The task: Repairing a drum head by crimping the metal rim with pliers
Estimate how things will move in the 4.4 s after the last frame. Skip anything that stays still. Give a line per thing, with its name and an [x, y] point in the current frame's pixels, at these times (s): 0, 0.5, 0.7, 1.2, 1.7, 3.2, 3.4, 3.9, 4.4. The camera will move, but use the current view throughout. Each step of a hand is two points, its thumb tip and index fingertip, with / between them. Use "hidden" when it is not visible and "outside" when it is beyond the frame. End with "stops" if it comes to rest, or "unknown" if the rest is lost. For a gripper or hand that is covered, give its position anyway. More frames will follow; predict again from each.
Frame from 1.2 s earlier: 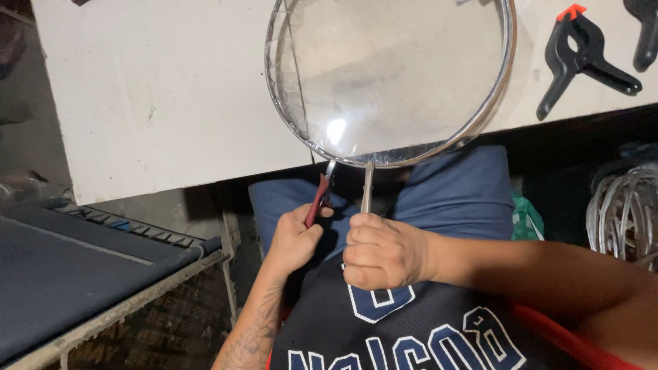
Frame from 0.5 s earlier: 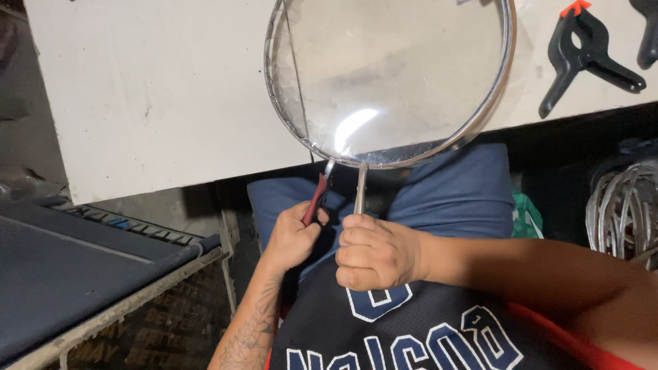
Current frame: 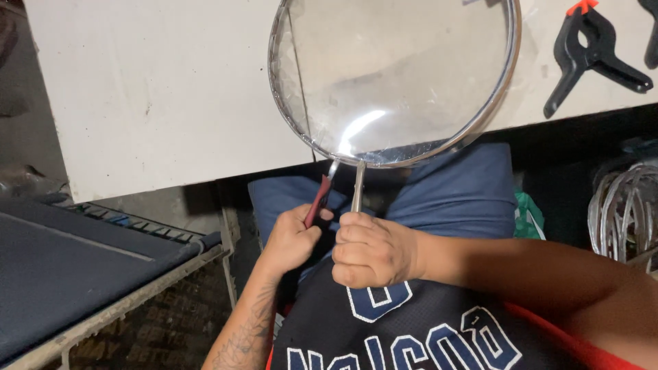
clear drum head with metal rim: [394, 51] [392, 52] [392, 53] [392, 54] [391, 58] [396, 66] stops
red-handled pliers: [324, 190] [322, 189] [321, 190] [327, 191] [334, 192] [308, 187] [306, 187] [307, 186] [297, 179]
left hand: [317, 228]/[328, 216] [316, 228]/[329, 216] [314, 228]/[326, 222] [320, 227]/[331, 220] [325, 230]/[334, 223] [301, 228]/[315, 217] [301, 225]/[315, 217] [298, 225]/[305, 223] [291, 216]/[298, 214]
right hand: [344, 273]/[330, 272] [342, 276]/[330, 273] [342, 279]/[331, 275] [339, 274]/[329, 274] [336, 271]/[327, 273] [334, 272]/[348, 283] [333, 272]/[347, 282] stops

